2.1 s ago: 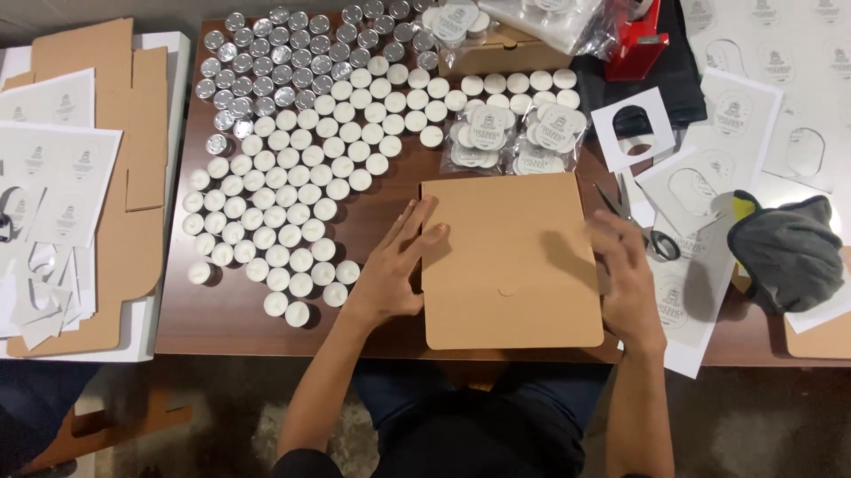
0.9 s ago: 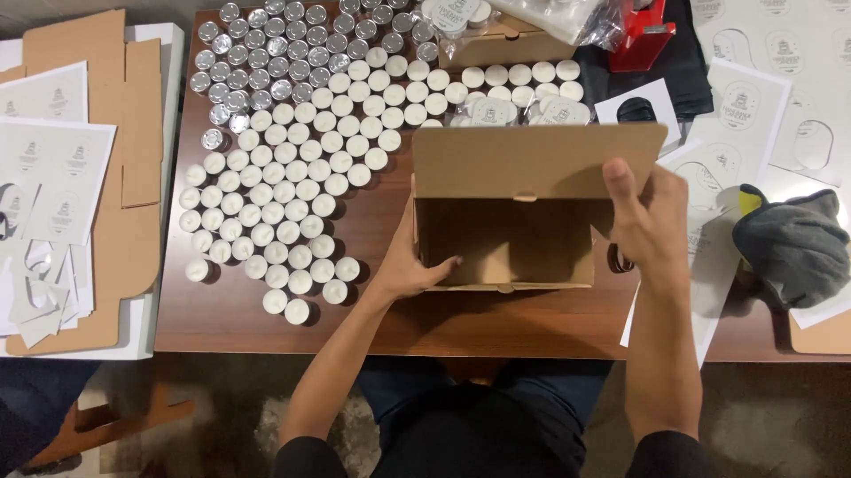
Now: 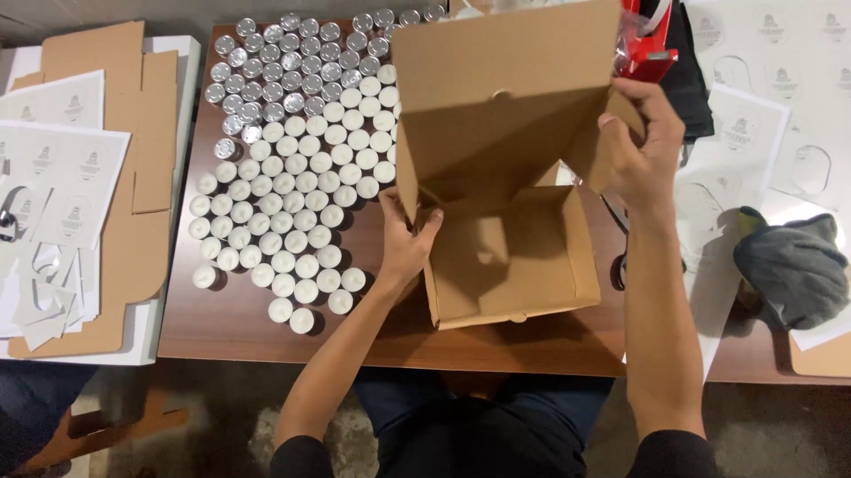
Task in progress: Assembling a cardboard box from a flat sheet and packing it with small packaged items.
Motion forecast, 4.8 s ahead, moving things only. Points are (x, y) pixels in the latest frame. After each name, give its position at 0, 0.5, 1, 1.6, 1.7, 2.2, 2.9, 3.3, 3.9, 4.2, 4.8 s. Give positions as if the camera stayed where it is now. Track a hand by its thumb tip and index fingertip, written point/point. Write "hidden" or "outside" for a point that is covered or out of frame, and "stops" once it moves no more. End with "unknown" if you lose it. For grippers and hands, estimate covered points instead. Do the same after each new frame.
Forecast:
brown cardboard box: (505, 206) (476, 189) (452, 197) (456, 191) (454, 193) (454, 192) (464, 187) (468, 186) (466, 188) (466, 189) (455, 192)
clear bag of tealights: hidden hidden (578, 147) (581, 145) (583, 145) (641, 166) (434, 224) (426, 235) (427, 233) (424, 236) (417, 238)
left hand: (440, 215)/(418, 197) (413, 206)/(399, 187) (388, 198)/(382, 201) (391, 200)/(379, 184) (393, 202)/(378, 180) (383, 194)/(375, 184) (395, 200)/(375, 169) (394, 203)/(380, 176) (394, 202)/(376, 171) (393, 204)/(380, 177) (378, 188)/(381, 181)
right hand: (608, 117)/(615, 91) (633, 147)/(637, 127) (593, 158)/(606, 155) (580, 146)/(603, 139) (593, 145)/(605, 140) (630, 194)/(648, 177) (437, 226)/(461, 194) (430, 237)/(456, 215) (437, 239)/(450, 219) (446, 249)/(457, 219) (544, 256)/(571, 226)

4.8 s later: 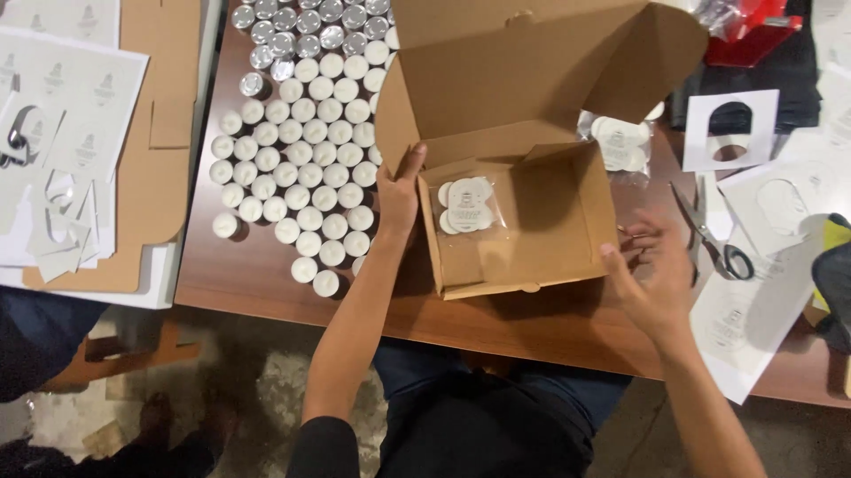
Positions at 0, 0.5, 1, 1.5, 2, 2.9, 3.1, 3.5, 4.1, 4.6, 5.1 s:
brown cardboard box: (512, 159) (490, 152) (493, 152) (497, 154) (492, 155) (495, 156) (494, 157) (495, 155) (498, 156) (493, 154) (485, 148)
clear bag of tealights: (468, 206) (468, 206) (468, 206) (468, 206) (468, 206) (468, 206) (468, 206) (453, 207) stops
clear bag of tealights: (621, 145) (621, 145) (635, 143) (704, 157) (525, 193) (519, 195) (522, 188) stops
left hand: (426, 146)/(428, 138) (389, 136)/(396, 151) (389, 136)/(393, 148) (390, 139)/(397, 145) (388, 133)/(394, 129) (392, 140)/(398, 137) (392, 141)/(396, 137) (391, 141)/(396, 136) (392, 145)/(396, 135) (395, 135)/(400, 132) (385, 139)/(391, 162)
right hand: (604, 244)/(641, 212) (662, 164)/(664, 162) (620, 159)/(671, 145) (699, 163)/(747, 136) (536, 192)/(552, 153) (511, 232)/(510, 203) (524, 224)/(511, 201) (474, 243)/(459, 222) (473, 229)/(461, 210) (694, 102)/(697, 99) (597, 119)/(604, 108)

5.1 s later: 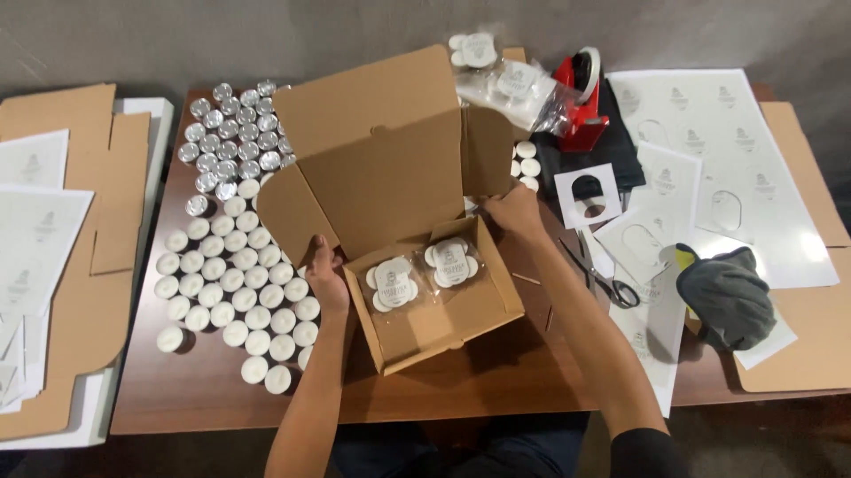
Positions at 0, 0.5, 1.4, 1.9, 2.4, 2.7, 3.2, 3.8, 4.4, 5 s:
brown cardboard box: (410, 232) (411, 231) (415, 234) (420, 236) (424, 236) (426, 236) (433, 242) (434, 244) (427, 240) (412, 239)
clear bag of tealights: hidden (477, 207) (562, 209) (509, 256) (414, 319) (411, 328) stops
left hand: (322, 236)/(330, 255) (323, 235)/(330, 241) (325, 235)/(330, 240) (325, 242)/(327, 241) (334, 241)/(337, 235) (338, 245)/(343, 240) (345, 250)/(345, 241) (342, 249)/(341, 240) (339, 245)/(346, 241) (320, 241)/(330, 234)
right hand: (493, 198)/(498, 190) (473, 203)/(492, 189) (567, 217)/(578, 204) (524, 265)/(528, 221) (425, 322)/(418, 292) (426, 324)/(415, 308) (424, 324)/(423, 312) (419, 320)/(409, 309) (443, 278)/(434, 260) (485, 197)/(486, 192)

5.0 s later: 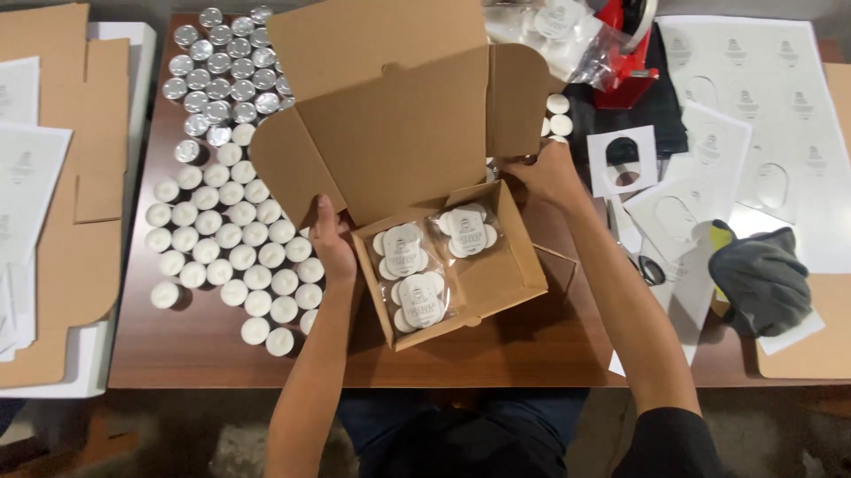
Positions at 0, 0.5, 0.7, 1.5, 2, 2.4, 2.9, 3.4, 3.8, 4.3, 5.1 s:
brown cardboard box: (425, 202) (428, 202) (428, 201) (432, 206) (433, 207) (433, 206) (434, 210) (441, 211) (444, 207) (471, 211) (486, 216)
clear bag of tealights: (495, 169) (499, 165) (500, 166) (600, 157) (487, 253) (479, 280) (484, 284) (483, 285) (512, 290) stops
left hand: (326, 198)/(336, 191) (325, 201)/(344, 218) (325, 198)/(339, 231) (326, 198)/(327, 241) (327, 199)/(340, 234) (328, 198)/(342, 236) (330, 201)/(339, 239) (335, 208)/(350, 226) (340, 207)/(357, 215) (367, 203)/(375, 236) (408, 211)/(406, 228)
right hand: (511, 161)/(511, 154) (492, 177)/(517, 175) (489, 176)/(511, 157) (606, 156)/(632, 136) (502, 255)/(480, 226) (485, 274)/(469, 264) (482, 277)/(477, 261) (480, 270)/(481, 265) (506, 209)/(509, 203) (509, 203)/(511, 190) (574, 199)/(582, 184)

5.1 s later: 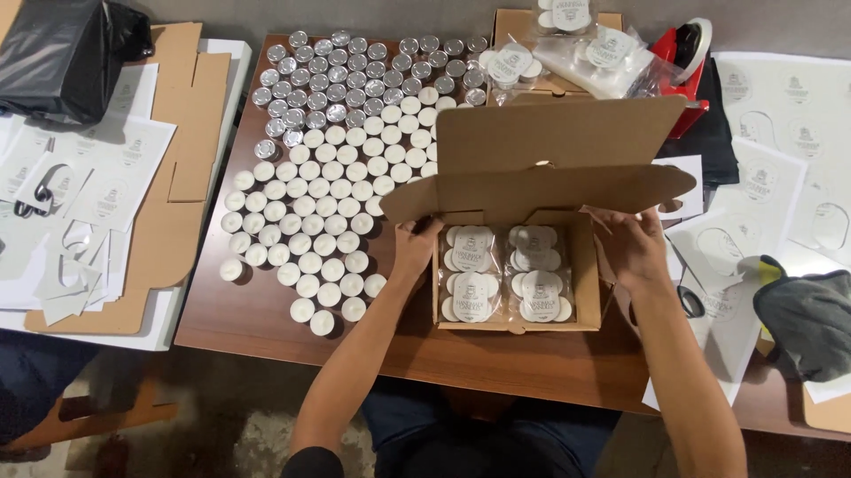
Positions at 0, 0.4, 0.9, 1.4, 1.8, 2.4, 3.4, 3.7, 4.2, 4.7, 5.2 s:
brown cardboard box: (521, 226) (525, 230) (526, 233) (529, 232) (526, 230) (528, 233) (535, 282) (537, 284) (538, 295) stops
left hand: (447, 217)/(444, 232) (442, 212)/(454, 209) (435, 220)/(452, 216) (446, 233)/(427, 213) (448, 242)/(443, 223) (447, 244)/(446, 226) (451, 271)/(455, 252) (455, 291)/(447, 246) (488, 345)/(441, 278) (485, 365)/(452, 287) (466, 346)/(466, 299)
right hand: (609, 216)/(618, 202) (592, 233)/(602, 210) (593, 238)/(595, 212) (595, 238)/(596, 217) (587, 236)/(591, 228) (589, 257)/(587, 243) (587, 323)/(624, 232) (599, 273)/(618, 245) (615, 316)/(600, 269) (582, 399)/(591, 304) (599, 427)/(569, 323)

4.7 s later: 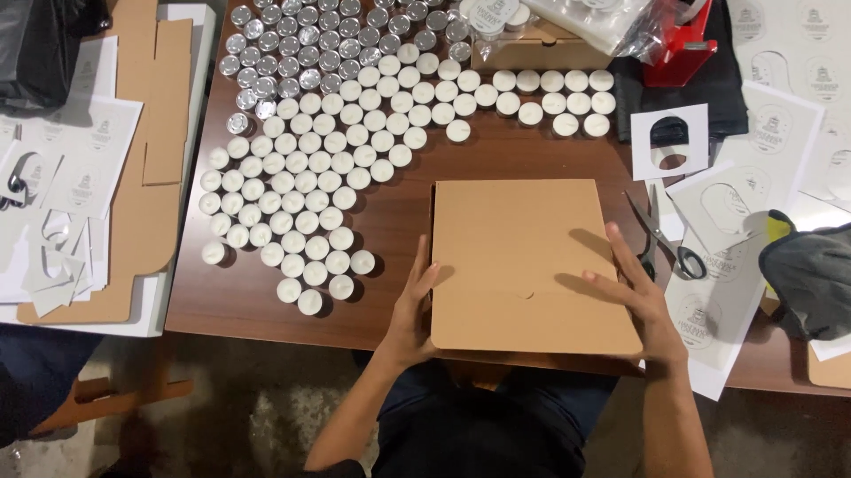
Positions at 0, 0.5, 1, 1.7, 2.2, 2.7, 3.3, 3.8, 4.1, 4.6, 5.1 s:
brown cardboard box: (527, 266) (521, 265) (518, 266) (521, 257) (511, 250) (513, 243) (510, 230) stops
left hand: (473, 334)/(434, 257) (453, 316)/(450, 269) (463, 323)/(442, 271) (452, 308)/(437, 266) (451, 318)/(429, 251) (445, 316)/(425, 252) (443, 295)/(422, 247) (440, 291)/(417, 248) (439, 288)/(417, 250) (444, 294)/(452, 269) (449, 294)/(455, 276)
right hand: (574, 364)/(583, 267) (589, 393)/(558, 288) (550, 310)/(547, 314) (576, 337)/(602, 280) (559, 320)/(606, 270) (551, 323)/(574, 270) (550, 285)/(572, 255) (551, 281)/(570, 254) (548, 277)/(566, 255) (551, 280)/(562, 267) (559, 269)/(556, 259)

